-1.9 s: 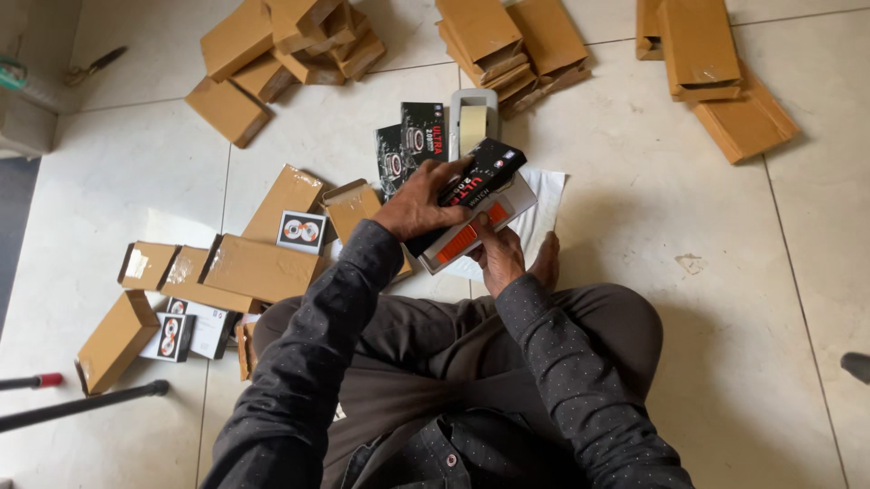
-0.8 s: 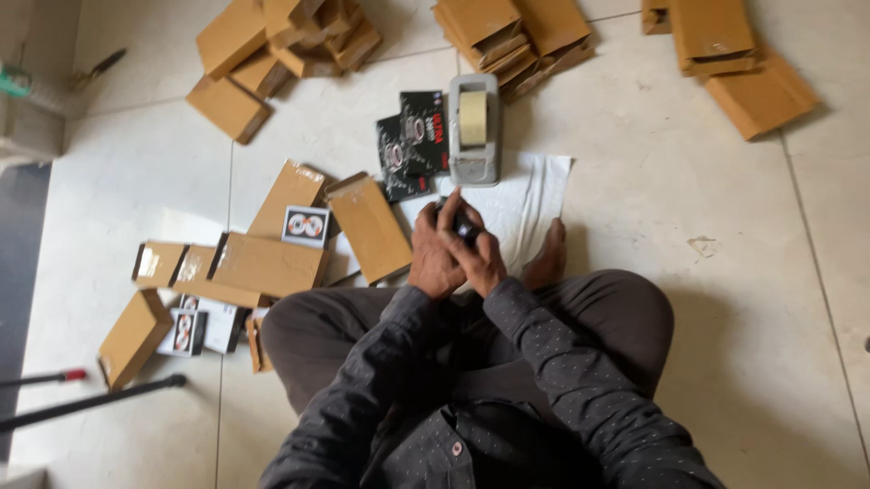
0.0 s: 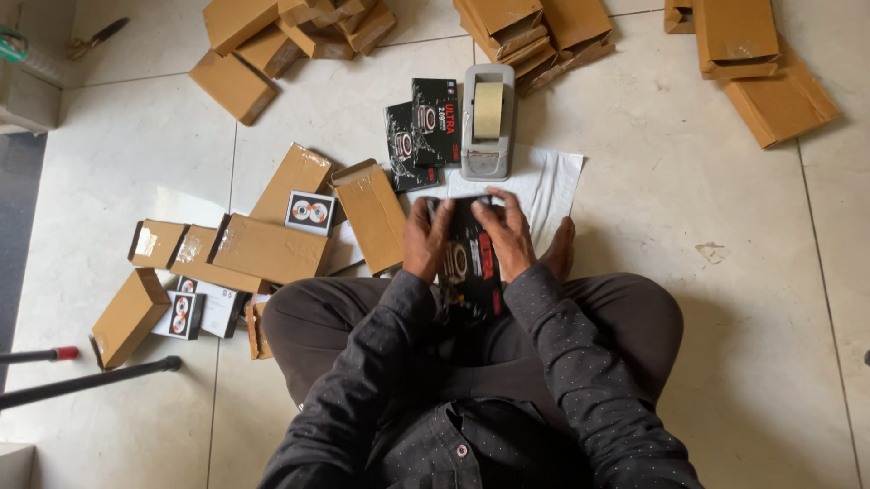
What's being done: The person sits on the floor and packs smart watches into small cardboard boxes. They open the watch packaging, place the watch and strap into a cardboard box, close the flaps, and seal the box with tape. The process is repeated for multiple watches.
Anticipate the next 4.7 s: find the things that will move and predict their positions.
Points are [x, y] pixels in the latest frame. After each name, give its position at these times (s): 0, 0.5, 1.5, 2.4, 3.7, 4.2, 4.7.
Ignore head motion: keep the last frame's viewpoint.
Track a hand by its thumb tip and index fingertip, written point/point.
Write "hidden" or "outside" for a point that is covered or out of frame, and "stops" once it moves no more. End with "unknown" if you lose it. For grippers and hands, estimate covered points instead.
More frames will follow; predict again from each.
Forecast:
black ULTRA watch box: [466, 261] [532, 167] [513, 166] [435, 209] hidden hidden hidden
brown cardboard box: [371, 215] [386, 215] [454, 243] [431, 238] [461, 265] [455, 281] [454, 299]
left hand: [446, 200]/[444, 198] [373, 184]/[338, 199] [429, 181]/[430, 178] [412, 201]/[406, 196] [451, 210]/[430, 191] [443, 215]/[437, 214] [450, 251]/[439, 239]
right hand: [480, 210]/[481, 203] [534, 188]/[537, 184] [512, 192]/[511, 184] [453, 235]/[451, 207] [479, 206]/[473, 203] [473, 222]/[466, 220] [453, 237]/[458, 242]

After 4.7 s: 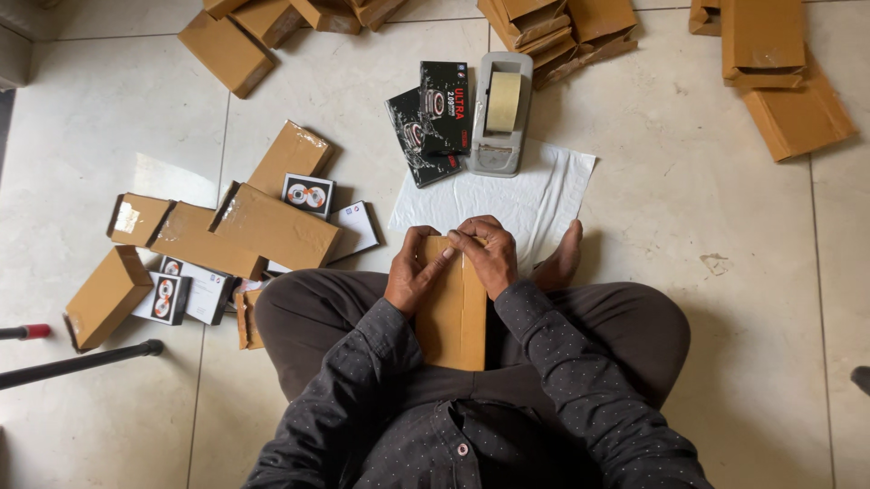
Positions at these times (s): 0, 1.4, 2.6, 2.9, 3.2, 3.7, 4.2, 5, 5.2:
brown cardboard box: [453, 304] [470, 277] [477, 283] [483, 285] [468, 279] [426, 291] [433, 296] [445, 293] [450, 295]
left hand: [449, 252]/[438, 238] [482, 231]/[480, 192] [487, 233]/[488, 199] [487, 235]/[477, 205] [474, 235]/[458, 218] [424, 277]/[408, 247] [431, 301]/[416, 274] [447, 309]/[415, 264] [451, 320]/[407, 262]
right hand: [452, 237]/[456, 242] [496, 172]/[501, 182] [491, 200]/[495, 211] [494, 206]/[498, 215] [501, 211]/[503, 217] [462, 274]/[471, 262] [444, 292]/[481, 220] [444, 286]/[499, 236] [452, 290]/[508, 238]

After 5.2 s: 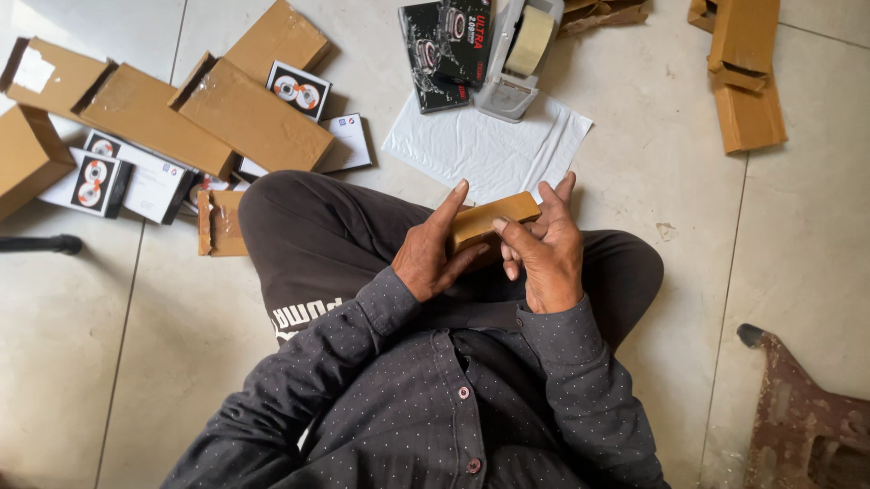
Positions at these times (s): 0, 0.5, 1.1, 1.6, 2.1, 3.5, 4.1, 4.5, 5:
brown cardboard box: [489, 227] [493, 233] [493, 232] [484, 237] [458, 218] [479, 177] [464, 162] stops
left hand: [480, 252]/[460, 183] [479, 261]/[474, 194] [471, 277]/[509, 230] [456, 278]/[511, 208] [448, 241]/[472, 174] [447, 143]/[423, 126] [448, 137]/[423, 123] [451, 141]/[429, 140] [454, 144]/[432, 141]
right hand: [503, 222]/[552, 181] [488, 242]/[542, 191] [483, 256]/[539, 190] [470, 255]/[530, 181] [471, 256]/[489, 219] [486, 158]/[547, 150] [476, 148]/[515, 137] [465, 149]/[510, 141] [483, 146]/[503, 142]

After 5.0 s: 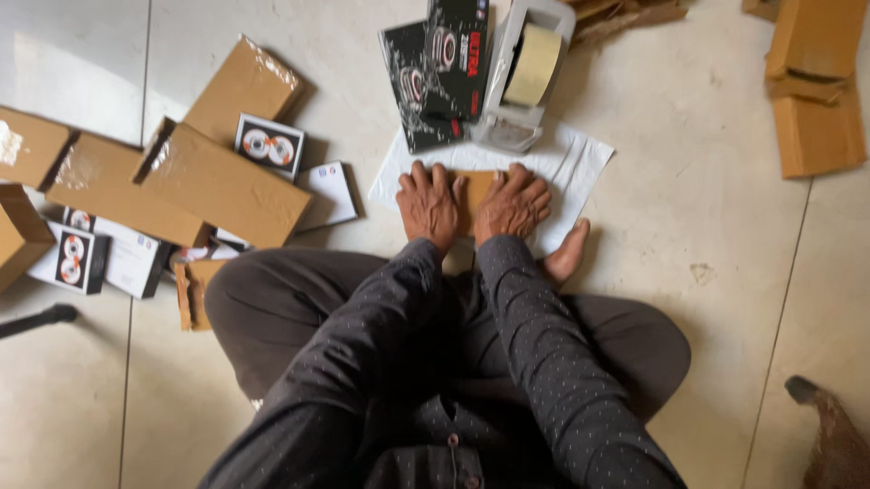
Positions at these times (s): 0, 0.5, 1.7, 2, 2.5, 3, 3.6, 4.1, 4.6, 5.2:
brown cardboard box: [472, 201] [472, 251] [462, 241] [457, 250] [443, 298] [439, 348] [395, 409] [288, 23] outside outside
left hand: [461, 187]/[438, 183] [411, 207]/[414, 209] [447, 191]/[428, 195] [463, 252]/[436, 194] [408, 272]/[432, 197] [403, 216]/[345, 200] [423, 290]/[415, 274] [327, 44]/[293, 46] [419, 143]/[410, 125] [304, 116]/[230, 28]
right hand: [494, 182]/[517, 176] [530, 215]/[520, 208] [478, 204]/[501, 207] [487, 198]/[498, 203] [472, 286]/[476, 199] [481, 270]/[483, 258] [479, 271]/[489, 261] [424, 273]/[446, 291] [431, 273]/[447, 286] [432, 268]/[448, 285]

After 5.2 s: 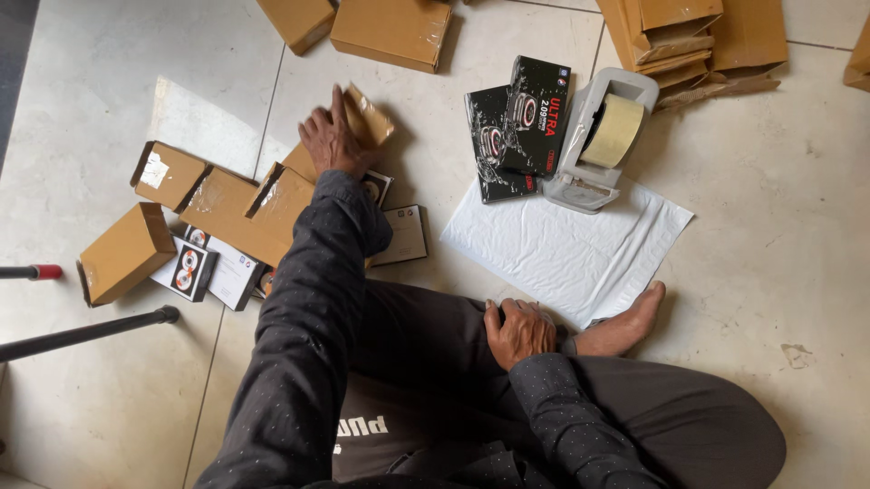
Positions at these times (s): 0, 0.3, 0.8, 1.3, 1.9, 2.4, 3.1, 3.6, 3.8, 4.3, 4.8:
brown cardboard box: [340, 132] [384, 100] [476, 279] [527, 272] [526, 261] [523, 217] [718, 220] stops
white watch box base with tray: [374, 189] [374, 189] [374, 189] [374, 189] [379, 199] [378, 181] [505, 271] [513, 260] [517, 268] [530, 287] [521, 274]
black ULTRA watch box lid: hidden hidden hidden hidden hidden hidden [530, 266] [476, 250] [480, 252] [508, 271] [485, 254]
left hand: [383, 155]/[331, 82] [354, 83]/[262, 60] [438, 233]/[427, 206] [465, 245]/[455, 223] [399, 201]/[371, 161] [396, 211]/[364, 141] [525, 252]/[451, 194] [481, 270]/[478, 258] [487, 275]/[487, 263] [510, 294]/[496, 281] [490, 271]/[480, 257]
right hand: [489, 303]/[505, 322] [485, 302]/[509, 288] [597, 299]/[550, 265] [610, 275]/[624, 252] [538, 287]/[608, 248] [517, 272]/[585, 207] [526, 313]/[540, 279] [553, 273]/[532, 266] [547, 274]/[550, 252] [519, 305]/[543, 252] [560, 290]/[534, 253]

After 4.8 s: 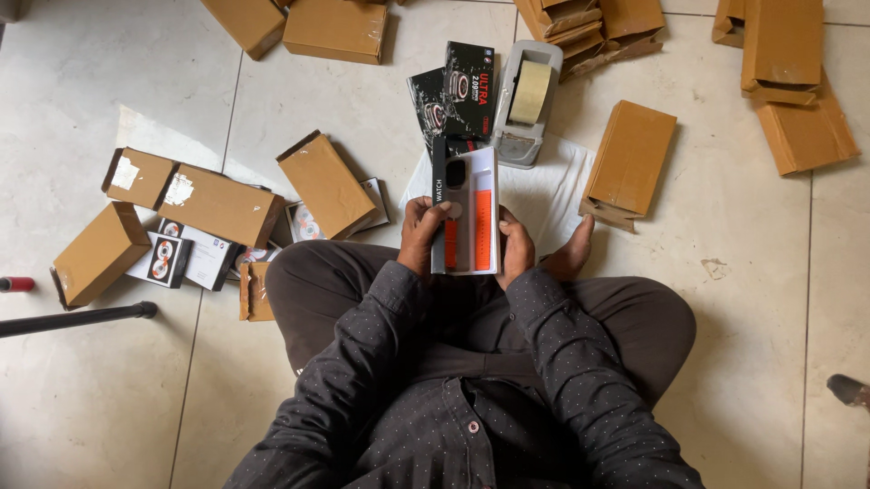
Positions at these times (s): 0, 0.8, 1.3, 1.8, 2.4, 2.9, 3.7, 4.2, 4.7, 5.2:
white watch box base with tray: [470, 212] [513, 214] [504, 213] [498, 211] [502, 210] [493, 181] [409, 197] [410, 201] [419, 200] [429, 196]
black ULTRA watch box lid: [440, 201] [436, 206] [467, 184] [388, 199] [422, 225] [440, 216] [388, 175] stops
smart watch body: [457, 173] [518, 179] hidden hidden hidden hidden [497, 185] [501, 181] [508, 198] [545, 200]
orange watch strap: [481, 230] [508, 236] hidden hidden hidden hidden [495, 234] stops
left hand: [443, 208]/[437, 205] [421, 201]/[440, 201] [481, 228]/[444, 177] [383, 207]/[379, 183] [400, 232]/[416, 226] [412, 211]/[425, 197] [395, 186]/[402, 197] [401, 184]/[406, 193] [408, 191]/[410, 201] [416, 181]/[417, 193]
right hand: [505, 224]/[483, 201] [524, 208]/[533, 212] [479, 240]/[525, 197] [485, 236]/[536, 200] [486, 250]/[526, 193] [535, 209]/[504, 197] [487, 188]/[509, 180] [522, 168]/[507, 165] [530, 172]/[510, 165] [582, 140]/[536, 190]

